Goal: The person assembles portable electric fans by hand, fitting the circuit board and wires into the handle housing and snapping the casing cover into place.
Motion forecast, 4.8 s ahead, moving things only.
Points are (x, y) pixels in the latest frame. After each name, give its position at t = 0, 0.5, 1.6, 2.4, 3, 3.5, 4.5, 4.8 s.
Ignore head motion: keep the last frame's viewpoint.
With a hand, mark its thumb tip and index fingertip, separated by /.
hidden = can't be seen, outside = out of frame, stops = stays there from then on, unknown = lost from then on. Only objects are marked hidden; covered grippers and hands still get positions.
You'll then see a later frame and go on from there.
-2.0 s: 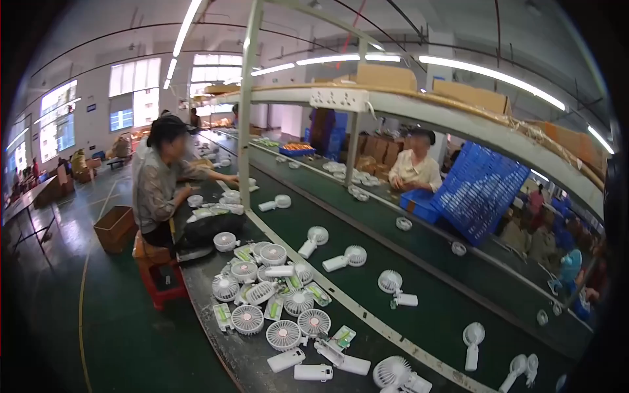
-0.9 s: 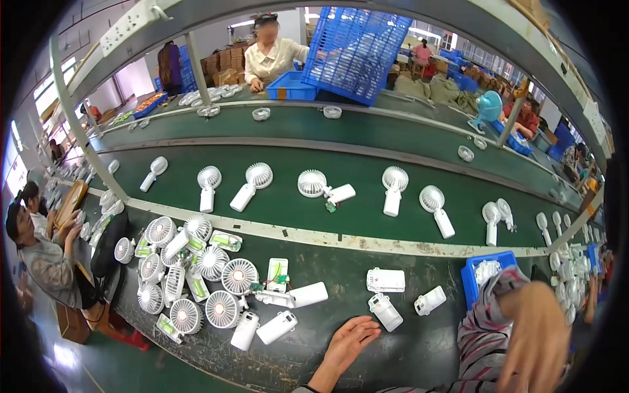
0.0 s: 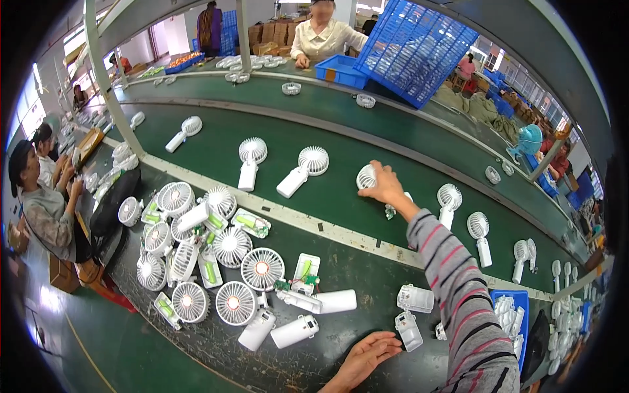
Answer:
white handheld fan with orange hub ring: (371, 181) (467, 291) (439, 380) (412, 371) (383, 362) (396, 362) (392, 362) (390, 362)
left hand: (384, 343)/(394, 334) (345, 329)/(382, 316) (378, 360)/(376, 357) (392, 386)/(398, 368) (373, 358)/(384, 363) (379, 362)/(391, 362) (376, 363)/(386, 361) (375, 362)/(385, 362)
right hand: (365, 195)/(377, 161) (479, 282)/(453, 218) (445, 375)/(449, 331) (411, 341)/(406, 328) (398, 373)/(402, 356) (396, 367)/(397, 362) stops

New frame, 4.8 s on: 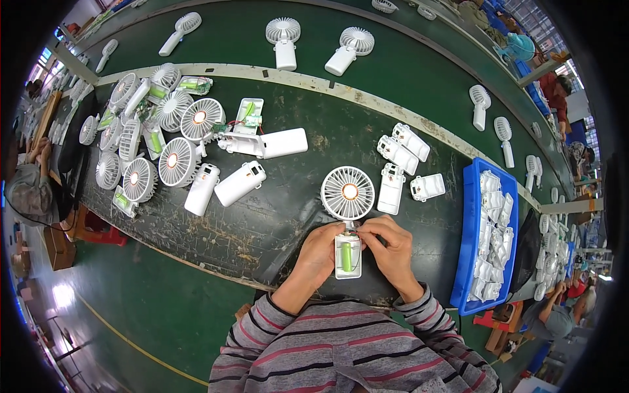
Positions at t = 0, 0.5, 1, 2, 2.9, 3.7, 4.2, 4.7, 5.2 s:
white handheld fan with orange hub ring: (348, 208) (351, 210) (352, 209) (344, 209) (333, 200) (337, 196) (348, 195) (350, 194) (343, 197)
white plastic handle cover: (390, 189) (390, 189) (390, 189) (390, 189) (390, 186) (400, 214) (375, 221) (374, 225) (369, 233)
left hand: (340, 224)/(353, 226) (340, 223)/(351, 224) (349, 231)/(358, 226) (350, 234)/(359, 220) (340, 220)/(352, 212) (358, 217)/(360, 206) (356, 201)/(370, 200) (370, 213)/(373, 200) (373, 236)/(375, 206)
right hand: (365, 233)/(363, 228) (365, 237)/(358, 232) (362, 237)/(361, 231) (359, 241)/(364, 240) (379, 200)/(395, 182) (396, 227)/(409, 200) (376, 235)/(382, 207) (374, 239)/(386, 215) (362, 256)/(362, 250)

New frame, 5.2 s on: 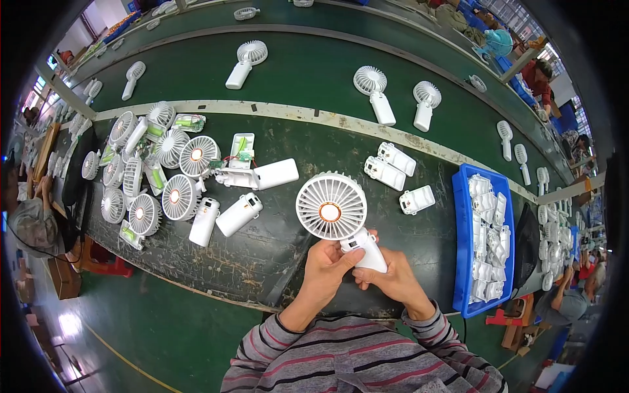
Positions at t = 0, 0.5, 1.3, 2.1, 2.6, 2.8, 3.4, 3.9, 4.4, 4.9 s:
white handheld fan with orange hub ring: (337, 218) (339, 205) (314, 68) stops
white handheld fan with orange hub ring: (181, 197) (181, 197) (181, 197) (217, 218) (315, 138) (326, 155) (372, 175) (398, 244) (393, 224) (346, 220)
white fan with open battery handle: (200, 156) (200, 156) (200, 156) (200, 156) (200, 156) (200, 156) (324, 177) (311, 140) (212, 173) (195, 185)
white plastic handle cover: (365, 251) (370, 244) (309, 84) stops
white plastic handle cover: (276, 174) (276, 174) (276, 174) (276, 174) (208, 190) (167, 196) stops
left hand: (364, 254)/(363, 226) (356, 240)/(362, 207) (313, 219)/(319, 206) (307, 226)/(307, 212) (202, 211)/(220, 187) (211, 209)/(225, 182) (333, 185)/(303, 146) (331, 148)/(275, 106) (214, 170)/(188, 158) (342, 263)/(324, 193)
right hand: (355, 273)/(356, 267) (385, 227)/(353, 257) (250, 184)/(248, 168) (232, 239)/(197, 196) (294, 180)/(323, 87) (307, 196)/(347, 107) (355, 210)/(387, 128) (383, 306)/(415, 183) (367, 270)/(408, 176) (335, 255)/(372, 176)

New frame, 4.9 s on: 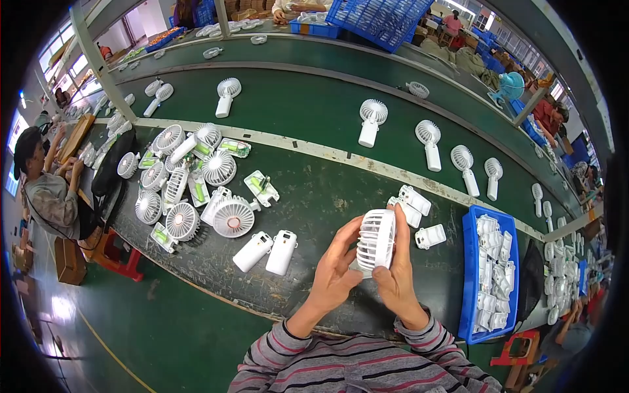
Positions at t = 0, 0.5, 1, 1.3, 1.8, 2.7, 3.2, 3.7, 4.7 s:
white handheld fan with orange hub ring: (376, 241) (381, 239) (408, 232) (434, 229) (382, 244) (376, 248) (360, 246) (364, 250) (365, 252)
left hand: (372, 273)/(361, 219) (363, 264)/(353, 219) (379, 292)/(378, 271) (374, 275)/(371, 269) (370, 282)/(369, 268) (372, 262)/(380, 268) (362, 257)/(373, 264) (364, 260)/(376, 267) (361, 262)/(370, 265)
right hand: (366, 266)/(399, 208) (381, 253)/(394, 215) (421, 235)/(419, 207) (446, 235)/(447, 208) (390, 238)/(390, 220) (382, 233)/(383, 219) (377, 266)/(377, 255) (379, 268)/(378, 251) (377, 275)/(377, 271)

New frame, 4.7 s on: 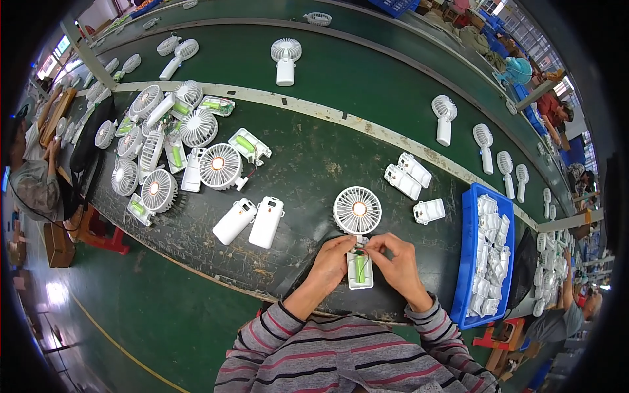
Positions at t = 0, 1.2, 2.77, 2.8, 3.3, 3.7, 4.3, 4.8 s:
white handheld fan with orange hub ring: (358, 225) (360, 224) (360, 225) (359, 228) (357, 227) (353, 222) (352, 222) (341, 215)
left hand: (353, 235)/(362, 239) (353, 237)/(363, 240) (362, 251)/(369, 244) (362, 251)/(368, 244) (361, 252)/(366, 243) (359, 236)/(364, 237) (360, 237)/(365, 233) (352, 226)/(359, 224)
right hand: (370, 251)/(371, 247) (374, 245)/(373, 241) (368, 251)/(372, 248) (367, 250)/(372, 248) (366, 250)/(371, 249) (365, 252)/(370, 250) (370, 247)/(379, 249) (416, 226)/(413, 214)

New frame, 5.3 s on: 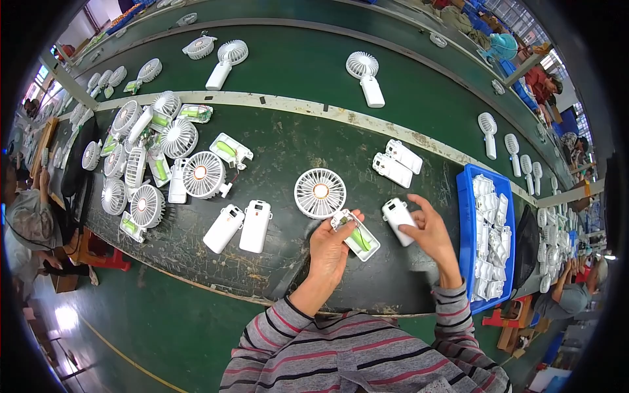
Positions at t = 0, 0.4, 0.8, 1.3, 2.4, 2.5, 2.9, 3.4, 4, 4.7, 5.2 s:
white handheld fan with orange hub ring: (327, 205) (328, 201) (333, 202) (335, 201) (339, 201) (341, 201) (340, 201) (339, 205) (348, 208) stops
white plastic handle cover: (400, 221) (397, 221) (366, 225) (362, 221) (365, 224) (364, 224) (373, 226) (394, 195) stops
left hand: (352, 222)/(349, 211) (348, 212)/(352, 206) (351, 209)/(358, 205) (362, 217)/(361, 210) (366, 219)/(366, 211) (366, 219)/(366, 211) (362, 217)/(366, 210) (359, 227)/(361, 217) (362, 232)/(365, 223) (360, 231)/(365, 225) (358, 228)/(363, 226)
right hand: (401, 228)/(410, 199) (399, 236)/(407, 211) (373, 243)/(377, 216) (372, 245)/(374, 216) (378, 246)/(375, 217) (377, 247)/(375, 218) (387, 244)/(387, 215) (368, 223)/(369, 219) (367, 228)/(361, 218) (365, 231)/(361, 223) (364, 231)/(363, 218)

